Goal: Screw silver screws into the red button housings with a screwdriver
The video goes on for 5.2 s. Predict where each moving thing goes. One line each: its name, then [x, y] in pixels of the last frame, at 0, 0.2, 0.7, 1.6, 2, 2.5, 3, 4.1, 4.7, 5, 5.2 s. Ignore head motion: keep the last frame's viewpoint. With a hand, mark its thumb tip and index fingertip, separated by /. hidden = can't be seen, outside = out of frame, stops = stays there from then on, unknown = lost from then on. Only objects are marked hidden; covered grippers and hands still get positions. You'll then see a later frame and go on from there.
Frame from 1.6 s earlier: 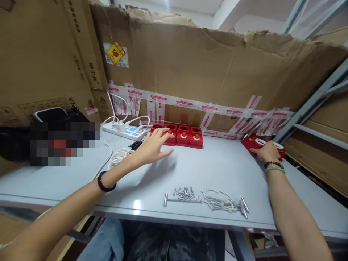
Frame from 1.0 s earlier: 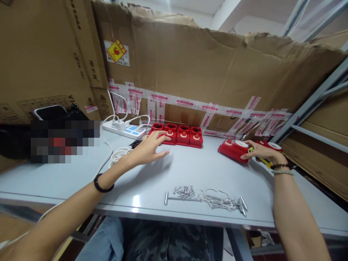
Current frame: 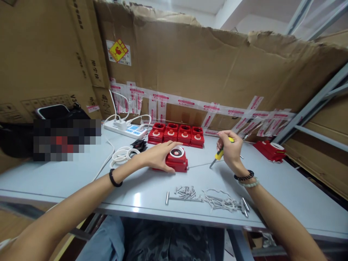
red button housing with white ring: [176, 159] [176, 160] [174, 141] [174, 150] [174, 150] [174, 154] [175, 155] [179, 162] stops
green and yellow screwdriver: [220, 153] [218, 151] [224, 144] [230, 152] [244, 162] [232, 190] [224, 175] [201, 150] [201, 150] [197, 149] [194, 146]
white twist tie: [202, 165] [202, 165] [202, 165] [218, 164] [219, 167] [214, 177] [215, 175] hidden hidden hidden hidden
left hand: [174, 171]/[182, 145] [174, 170]/[182, 147] [175, 155]/[175, 129] [174, 161]/[178, 138] [174, 161]/[178, 139] [174, 164]/[179, 143] [173, 165]/[179, 144] [183, 172]/[187, 152] stops
right hand: [220, 131]/[220, 135] [214, 137]/[215, 138] [231, 133]/[233, 137] [232, 159]/[228, 157] [239, 165]/[235, 166] [232, 195]/[227, 199] [222, 175]/[214, 174] [206, 127]/[209, 126] [207, 125]/[210, 125] [201, 126]/[198, 126] [194, 129]/[195, 125]

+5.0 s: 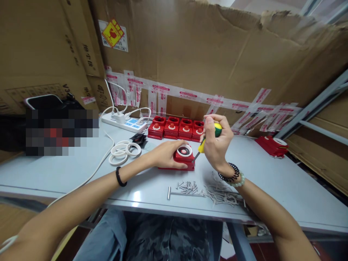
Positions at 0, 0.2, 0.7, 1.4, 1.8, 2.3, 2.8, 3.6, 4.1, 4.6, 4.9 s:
right hand: [209, 119]/[205, 119] [200, 123]/[201, 119] [198, 127]/[204, 127] [196, 137]/[199, 138] [201, 139]/[196, 137] [200, 133]/[198, 132] [203, 132]/[199, 132] [203, 132]/[200, 126] [202, 138]/[198, 126] [199, 131]/[201, 124] [197, 133]/[201, 127]

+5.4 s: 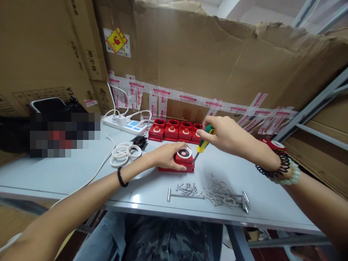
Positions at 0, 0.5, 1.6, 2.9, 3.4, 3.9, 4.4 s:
green and yellow screwdriver: [203, 144] [208, 141] [210, 180] [213, 159] [203, 135] [202, 134] [197, 139]
right hand: [200, 132]/[206, 132] [208, 127]/[205, 123] [195, 164]/[197, 164] [198, 139]/[205, 146] [204, 115]/[205, 125] [205, 115]/[205, 123] [193, 120]/[199, 125]

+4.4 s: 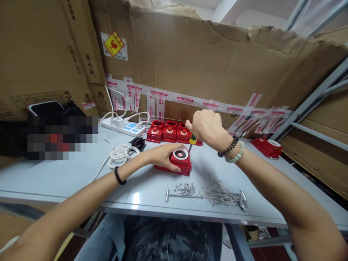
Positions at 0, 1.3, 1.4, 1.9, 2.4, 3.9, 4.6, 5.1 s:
right hand: [188, 121]/[195, 125] [191, 127]/[198, 129] [193, 132]/[193, 129] [194, 131]/[195, 129] [194, 132]/[192, 127] [192, 129]/[194, 125] [195, 129]/[194, 124] [193, 125]/[198, 123]

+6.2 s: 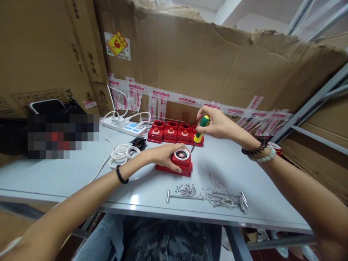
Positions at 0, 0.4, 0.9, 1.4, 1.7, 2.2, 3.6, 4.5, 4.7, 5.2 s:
red button housing with white ring: [179, 162] [179, 161] [182, 162] [176, 160] [177, 160] [176, 155] [182, 158] stops
green and yellow screwdriver: [200, 133] [207, 137] [202, 148] [201, 153] [206, 149] [212, 140] [203, 145] [204, 147] [198, 150] [199, 148]
left hand: [181, 173]/[188, 154] [180, 173]/[188, 154] [191, 180]/[188, 168] [189, 183]/[185, 178] [186, 187]/[187, 182] [178, 161]/[182, 146] [183, 172]/[189, 144] stops
right hand: [199, 129]/[199, 120] [206, 126]/[206, 120] [202, 139]/[201, 131] [202, 144]/[200, 135] [206, 140]/[205, 130] [212, 132]/[214, 122] [203, 133]/[204, 128] [202, 130]/[208, 134] [191, 132]/[203, 140] [197, 144]/[200, 141]

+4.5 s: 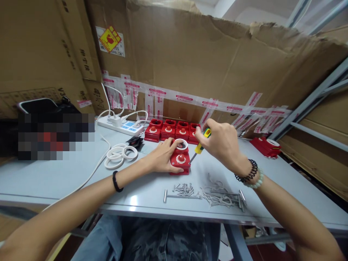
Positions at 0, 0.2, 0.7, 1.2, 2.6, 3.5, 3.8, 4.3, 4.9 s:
green and yellow screwdriver: [201, 146] [195, 149] [196, 147] [197, 147] [198, 144] [197, 144] [198, 143] [196, 146] [198, 144]
right hand: [199, 128]/[205, 133] [187, 130]/[200, 139] [193, 143]/[197, 139] [191, 133]/[200, 136] [196, 140]/[196, 135] [191, 137]/[193, 129] [194, 134]/[193, 128] [197, 142]/[193, 130] [196, 138]/[199, 134]

